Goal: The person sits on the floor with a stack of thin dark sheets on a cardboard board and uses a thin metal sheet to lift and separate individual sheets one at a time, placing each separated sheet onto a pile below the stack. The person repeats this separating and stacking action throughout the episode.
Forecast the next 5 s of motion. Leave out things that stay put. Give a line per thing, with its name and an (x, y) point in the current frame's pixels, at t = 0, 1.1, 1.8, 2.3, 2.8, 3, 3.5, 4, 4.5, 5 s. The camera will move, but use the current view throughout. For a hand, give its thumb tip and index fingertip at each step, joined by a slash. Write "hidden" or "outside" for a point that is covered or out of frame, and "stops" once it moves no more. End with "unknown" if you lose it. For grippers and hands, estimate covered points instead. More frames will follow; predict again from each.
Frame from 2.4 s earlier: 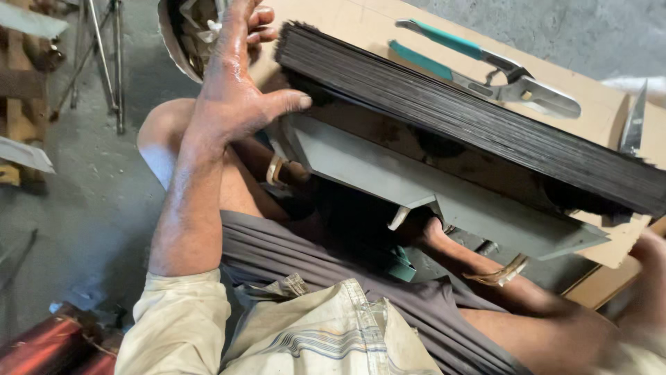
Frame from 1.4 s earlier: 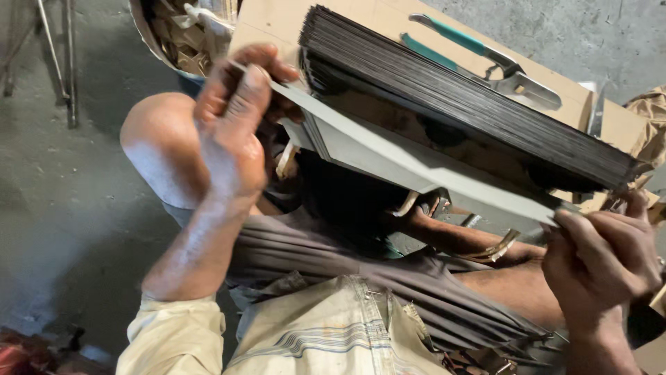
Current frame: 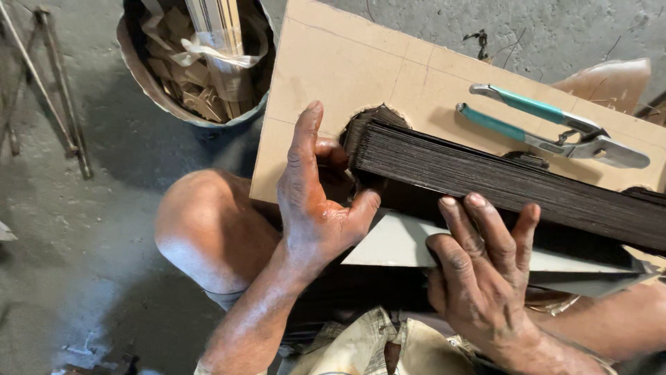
thin grey metal sheet with angled ends: (499, 260) (514, 223) (505, 224) (482, 228) (495, 223) (493, 222) (479, 220) (490, 225) (489, 227) (481, 222)
left hand: (368, 184)/(310, 107) (377, 185)/(301, 113) (366, 213)/(311, 177) (373, 209)/(341, 217) (368, 224)/(325, 222) (364, 236)/(323, 223) (365, 227)/(331, 219) (370, 229)/(334, 225) (364, 239)/(328, 225) (361, 240)/(325, 229)
right hand: (439, 253)/(437, 234) (454, 208)/(455, 188) (447, 213)/(454, 184) (478, 217)/(475, 184) (480, 207)/(483, 180) (477, 206)/(483, 180) (481, 203)/(472, 181) (483, 208)/(481, 180) (488, 207)/(480, 179) (482, 205)/(471, 179)

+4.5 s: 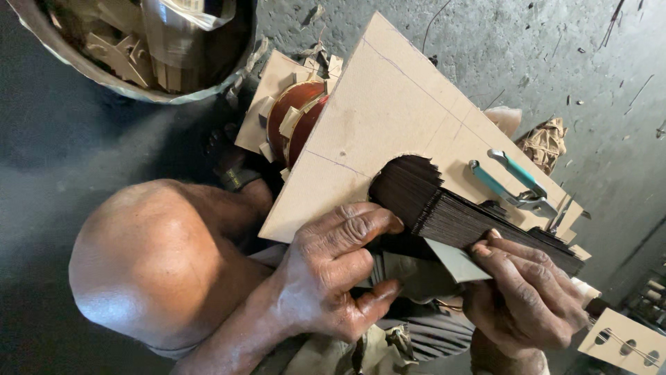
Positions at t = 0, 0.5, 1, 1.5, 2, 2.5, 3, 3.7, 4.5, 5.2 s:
thin grey metal sheet with angled ends: (468, 266) (462, 261) (456, 256) (475, 260) (473, 253) (478, 255) (472, 256) stops
left hand: (387, 289)/(354, 275) (381, 288)/(348, 278) (393, 252)/(364, 263) (400, 260)/(386, 194) (360, 220)/(356, 201) (385, 227)/(350, 187) (399, 237)/(348, 181) (396, 234)/(345, 189) (400, 239)/(347, 194) (394, 238)/(342, 190)
right hand: (487, 260)/(492, 240) (484, 258)/(486, 239) (467, 252)/(478, 238) (487, 266)/(503, 258) (519, 270)/(544, 274) (514, 271)/(535, 265) (492, 262)/(519, 267) (494, 260)/(517, 265) (487, 270)/(501, 270) (486, 257)/(502, 257)

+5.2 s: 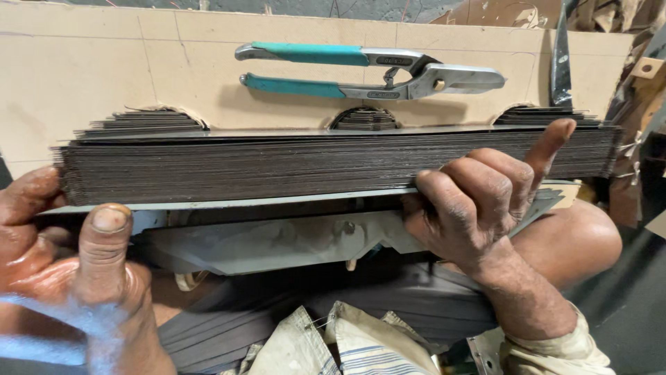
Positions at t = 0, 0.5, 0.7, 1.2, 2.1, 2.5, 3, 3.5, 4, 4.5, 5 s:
thin grey metal sheet with angled ends: (328, 196) (343, 193) (348, 192) (361, 185) (360, 182) (360, 178) (342, 167) (348, 174) (347, 171) (344, 172) (363, 173)
left hand: (122, 215)/(59, 184) (168, 223)/(145, 219) (178, 215)/(166, 211) (212, 205)/(196, 208) (212, 201)/(205, 198) (211, 202)/(203, 193) (175, 210)/(159, 194) (182, 223)/(193, 225) (183, 211)/(156, 186) (171, 215)/(141, 192) (193, 213)/(175, 197)
right hand: (416, 185)/(425, 178) (483, 197)/(478, 194) (484, 189)/(478, 191) (486, 188)/(474, 182) (471, 190)/(470, 184) (460, 195)/(467, 183) (454, 207)/(516, 174) (444, 212)/(502, 174) (440, 216)/(502, 180) (442, 212)/(504, 177) (440, 218)/(508, 176)

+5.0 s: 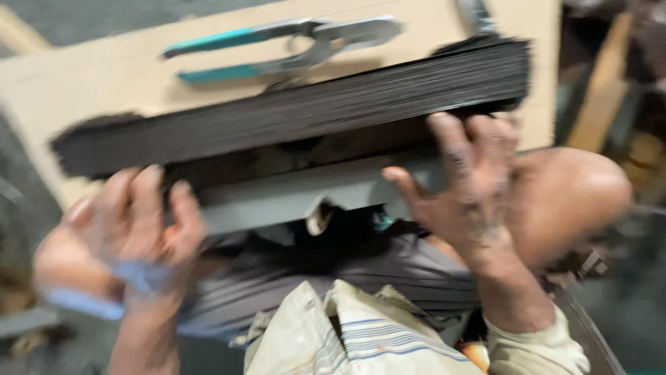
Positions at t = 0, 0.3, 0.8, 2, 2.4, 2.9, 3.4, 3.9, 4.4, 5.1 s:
thin grey metal sheet with angled ends: (317, 193) (317, 193) (312, 182) (340, 201) (322, 167) (323, 173) (359, 146) (452, 110) (448, 121) (462, 119)
left hand: (174, 194)/(155, 182) (194, 195)/(157, 168) (304, 205)/(280, 163) (292, 225)/(286, 203) (294, 182)/(297, 153) (389, 173)/(401, 157) (388, 154)/(398, 140) (419, 116)/(436, 98) (399, 159)/(419, 106) (403, 145)/(418, 116)
right hand: (388, 173)/(437, 118) (369, 192)/(399, 139) (344, 208)/(337, 171) (404, 184)/(406, 165) (499, 162)/(514, 160) (476, 125)/(532, 105) (465, 134)/(489, 121) (453, 145)/(487, 119) (451, 144)/(476, 120) (488, 143)/(476, 119)

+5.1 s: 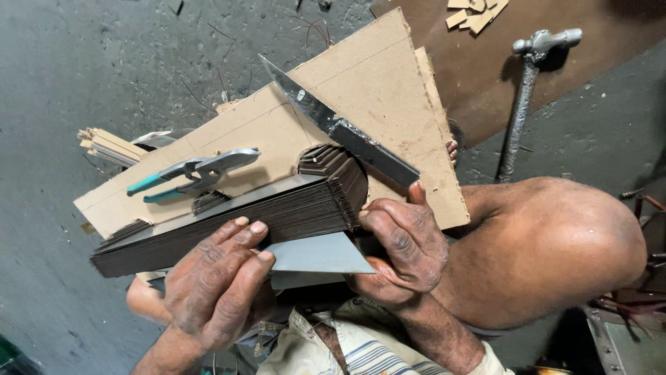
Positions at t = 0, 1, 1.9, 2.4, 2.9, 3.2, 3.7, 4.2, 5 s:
thin grey metal sheet with angled ends: (291, 256) (294, 246) (230, 239) (258, 231) (260, 238) (251, 239) (220, 246) stops
left hand: (271, 263)/(266, 247) (269, 252)/(280, 242) (182, 267)/(171, 275) (170, 264)/(159, 269) (176, 265)/(169, 265) (185, 251)/(169, 261) (178, 270)/(162, 276) (183, 268)/(169, 267) (192, 262)/(164, 268)
right hand: (361, 253)/(367, 213) (354, 239)/(376, 215) (424, 194)/(406, 189) (476, 198)/(457, 197) (456, 212)/(441, 208) (426, 214)/(408, 211) (370, 225)/(353, 221) (352, 214)/(342, 213) (341, 219)/(327, 225)

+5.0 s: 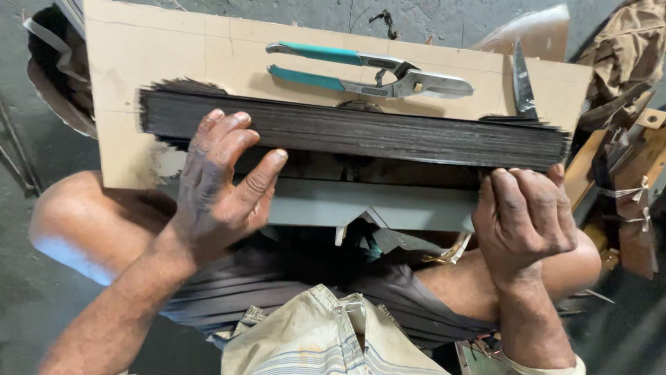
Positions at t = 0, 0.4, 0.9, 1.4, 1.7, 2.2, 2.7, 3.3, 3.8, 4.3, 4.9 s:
thin grey metal sheet with angled ends: hidden hidden hidden (361, 198) (361, 198) (367, 192) (368, 191) (326, 201) (317, 194) (297, 173) (322, 190)
left hand: (270, 169)/(281, 153) (274, 169)/(283, 150) (268, 163)/(266, 150) (232, 156)/(229, 147) (239, 166)/(225, 144) (352, 225)/(338, 190) (345, 218)/(345, 180) (234, 206)/(210, 182) (200, 191)/(173, 175) (213, 158)/(116, 105) (206, 160)/(125, 100)
right hand: (496, 175)/(497, 172) (491, 171)/(494, 173) (467, 172)/(480, 170) (407, 163)/(429, 187) (389, 203)/(398, 181) (386, 216)/(391, 177) (382, 213)/(388, 164) (412, 209)/(416, 191) (296, 191)/(267, 173) (269, 174)/(253, 162) (275, 205)/(269, 185)

